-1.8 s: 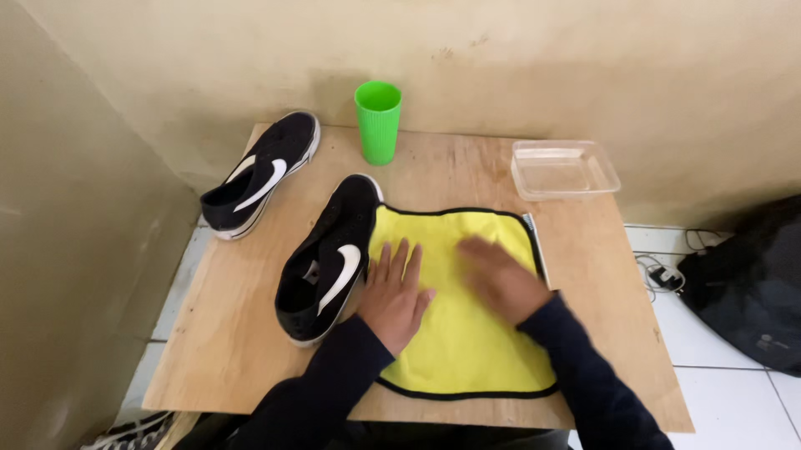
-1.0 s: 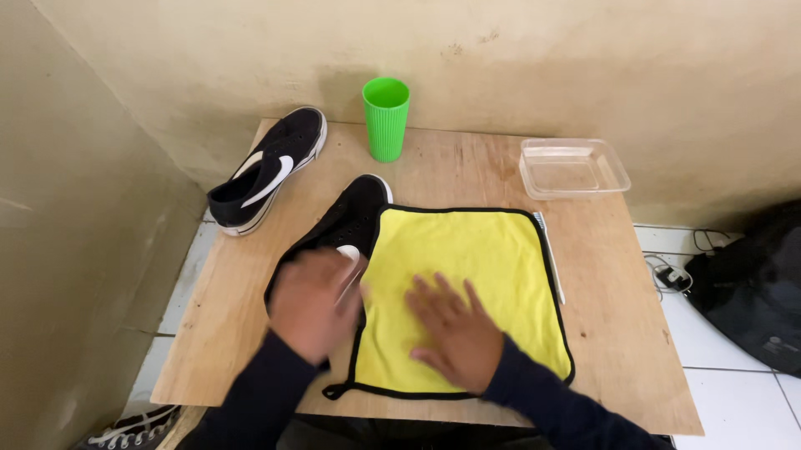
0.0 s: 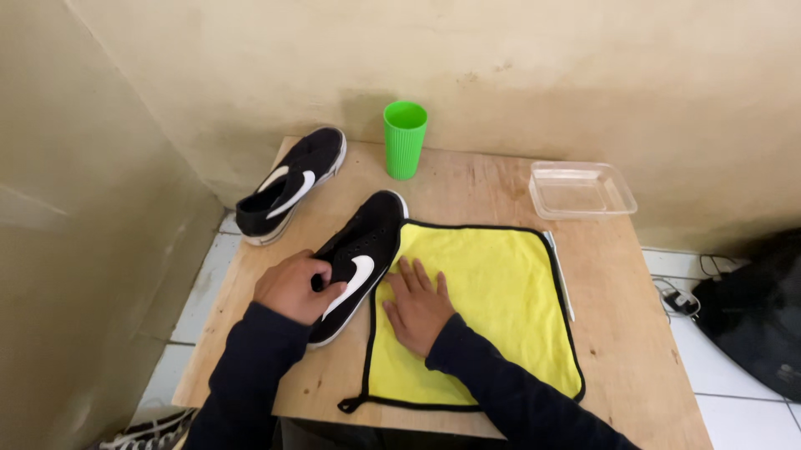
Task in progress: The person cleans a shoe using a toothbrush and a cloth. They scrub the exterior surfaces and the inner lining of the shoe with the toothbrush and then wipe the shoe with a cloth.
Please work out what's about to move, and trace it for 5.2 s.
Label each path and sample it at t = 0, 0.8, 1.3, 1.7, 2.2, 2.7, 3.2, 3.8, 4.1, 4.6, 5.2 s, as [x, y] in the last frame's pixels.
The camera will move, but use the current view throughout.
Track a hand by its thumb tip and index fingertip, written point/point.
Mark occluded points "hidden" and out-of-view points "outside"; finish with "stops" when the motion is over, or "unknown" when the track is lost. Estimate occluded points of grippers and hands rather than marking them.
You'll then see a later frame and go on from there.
black sneaker with white swoosh: [352, 264] [308, 233] [443, 273] [455, 292] [453, 289] [436, 292] [437, 295] [437, 293] [436, 293] stops
yellow cloth with black trim: [476, 315] [473, 315] [470, 314] [470, 314] [460, 308] [446, 296] [453, 299] [446, 298] stops
left hand: [345, 287]/[324, 291] [299, 260]/[280, 272] [444, 306]/[432, 314] [406, 265]/[383, 233] [385, 221]/[370, 217] [396, 219]/[385, 221] [433, 242]/[442, 230] [386, 214]/[373, 206] [374, 232]/[364, 195] [425, 258]/[435, 205] [442, 261]/[427, 203]
right hand: [385, 307]/[388, 280] [345, 273]/[356, 240] [453, 276]/[478, 242] [466, 284]/[493, 256] [481, 273]/[481, 269] [467, 276]/[469, 266] [449, 274]/[471, 263] [453, 270]/[471, 237] [457, 265]/[464, 244] [480, 246]/[473, 240] [443, 271]/[469, 228]

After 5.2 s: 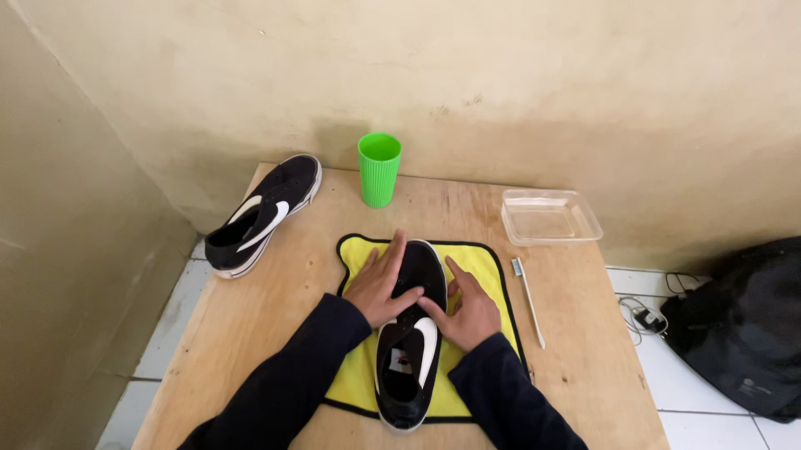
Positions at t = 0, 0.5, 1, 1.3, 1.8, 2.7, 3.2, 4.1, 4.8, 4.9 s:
left hand: [421, 293]/[406, 235] [411, 272]/[402, 238] [408, 266]/[405, 239] [413, 271]/[403, 235] [418, 272]/[403, 235] [354, 368]/[345, 322] [429, 359]/[414, 301] [424, 369]/[422, 319] [431, 414]/[432, 364] [441, 431]/[423, 352]
right hand: [422, 303]/[447, 259] [425, 302]/[413, 269] [413, 295]/[405, 266] [433, 274]/[439, 235] [432, 283]/[440, 245] [455, 304]/[456, 270] [415, 362]/[409, 309] [410, 363]/[417, 305] [424, 345]/[419, 302] [431, 341]/[420, 302]

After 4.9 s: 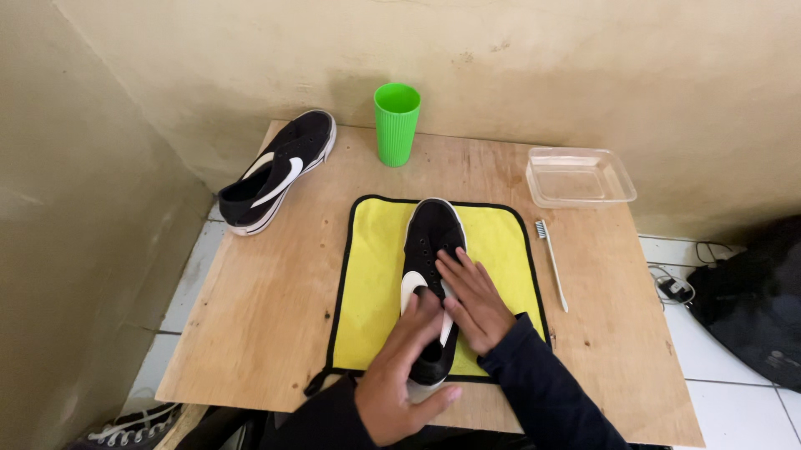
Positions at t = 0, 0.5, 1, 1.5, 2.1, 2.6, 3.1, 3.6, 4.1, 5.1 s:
black sneaker with white swoosh: [432, 288] [429, 279] [440, 268] [442, 265] [440, 263] stops
white toothbrush: [553, 265] [553, 265] [553, 265] [562, 259] [522, 248] [482, 251] [480, 237] [482, 241] [467, 258] [477, 251]
left hand: [458, 388]/[442, 310] [415, 325]/[415, 284] [385, 274]/[398, 255] [429, 269]/[402, 261] [426, 261]/[420, 254] [425, 254]/[425, 252] [423, 252]/[423, 257] [420, 247]/[421, 256] stops
right hand: [448, 301]/[437, 263] [479, 277]/[487, 240] [517, 252]/[515, 239] [550, 253]/[555, 242] [526, 253]/[518, 245] [471, 258]/[478, 259] [477, 248]/[485, 255] [478, 254]/[481, 263] [461, 273]/[468, 277] [473, 272]/[485, 268]

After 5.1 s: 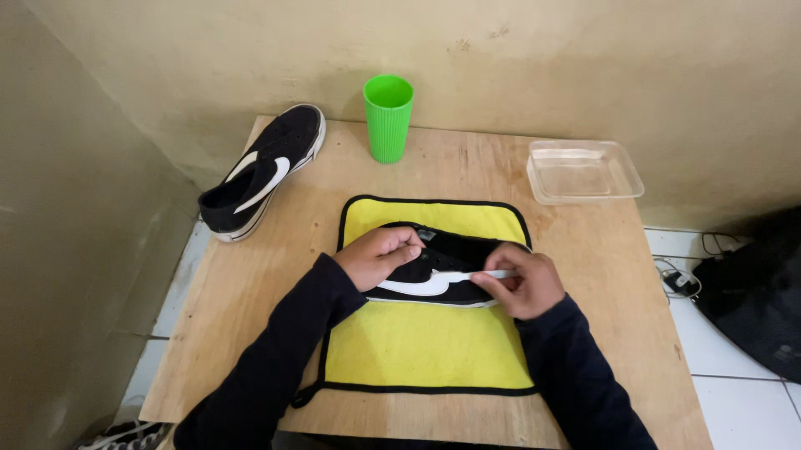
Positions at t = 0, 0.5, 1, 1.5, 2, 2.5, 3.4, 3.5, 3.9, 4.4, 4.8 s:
white toothbrush: [476, 275] [476, 265] [482, 252] [501, 278] [507, 267] [524, 256] [476, 286] [471, 272] [456, 276] [451, 267] [449, 275]
left hand: [419, 247]/[419, 261] [421, 248]/[418, 259] [421, 249]/[417, 261] [422, 248]/[416, 262] [423, 248]/[417, 262] [423, 249]/[417, 264] [424, 251]/[419, 264] [422, 249]/[419, 263] [422, 248]/[419, 262] [421, 236]/[428, 248] [389, 267]/[403, 252]
right hand: [473, 278]/[486, 273] [476, 266]/[493, 267] [481, 251]/[496, 253] [496, 283]/[514, 280] [503, 268]/[522, 267] [519, 256]/[538, 258] [471, 288]/[488, 279] [467, 275]/[486, 268] [451, 280]/[468, 272] [447, 271]/[462, 268] [447, 279]/[461, 275]

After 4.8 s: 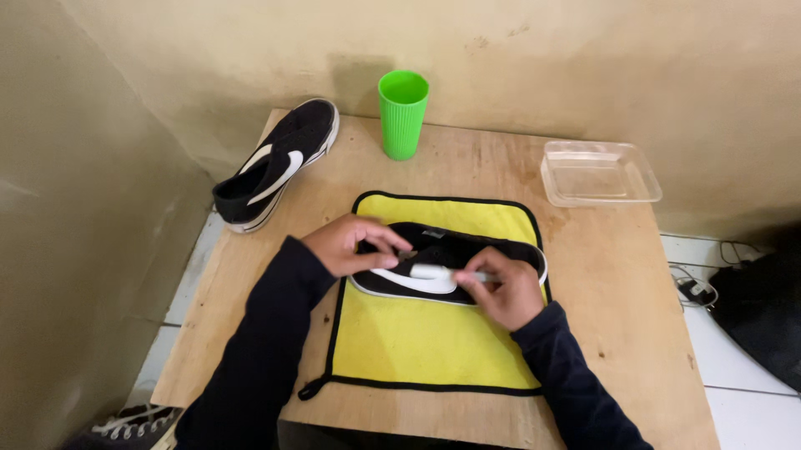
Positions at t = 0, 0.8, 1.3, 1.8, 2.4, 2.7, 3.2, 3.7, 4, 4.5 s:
white toothbrush: [457, 275] [456, 271] [458, 281] [465, 274] [477, 256] [479, 253] [479, 251] [482, 253] [478, 258] [482, 235]
left hand: [397, 264]/[411, 250] [400, 259]/[422, 231] [399, 264]/[421, 236] [399, 267]/[421, 240] [402, 267]/[421, 245] [401, 269]/[420, 246] [401, 267]/[415, 256] stops
right hand: [455, 278]/[468, 275] [455, 277]/[470, 273] [454, 282]/[473, 280] [462, 274]/[481, 274] [474, 256]/[490, 260] [478, 254]/[497, 259] [480, 251]/[495, 256] [482, 251]/[496, 257] [479, 256]/[497, 261] [484, 241]/[491, 238]

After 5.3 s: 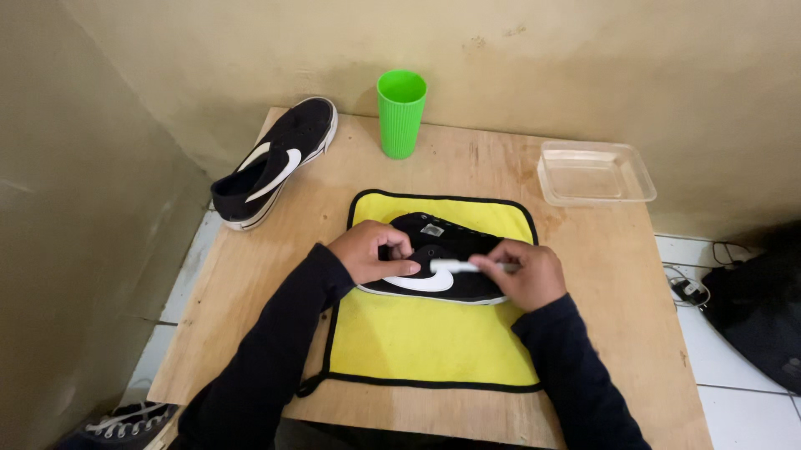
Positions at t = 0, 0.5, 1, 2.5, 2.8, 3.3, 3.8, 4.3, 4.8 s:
white toothbrush: [474, 266] [480, 255] [482, 277] [495, 264] [519, 291] [514, 281] [495, 280] [482, 271] [476, 258]
right hand: [475, 263]/[490, 264] [475, 258]/[493, 262] [475, 283]/[481, 261] [492, 265]/[498, 254] [511, 298]/[514, 278] [507, 288]/[518, 268] [490, 287]/[521, 275] [473, 279]/[508, 269] [470, 263]/[498, 259]

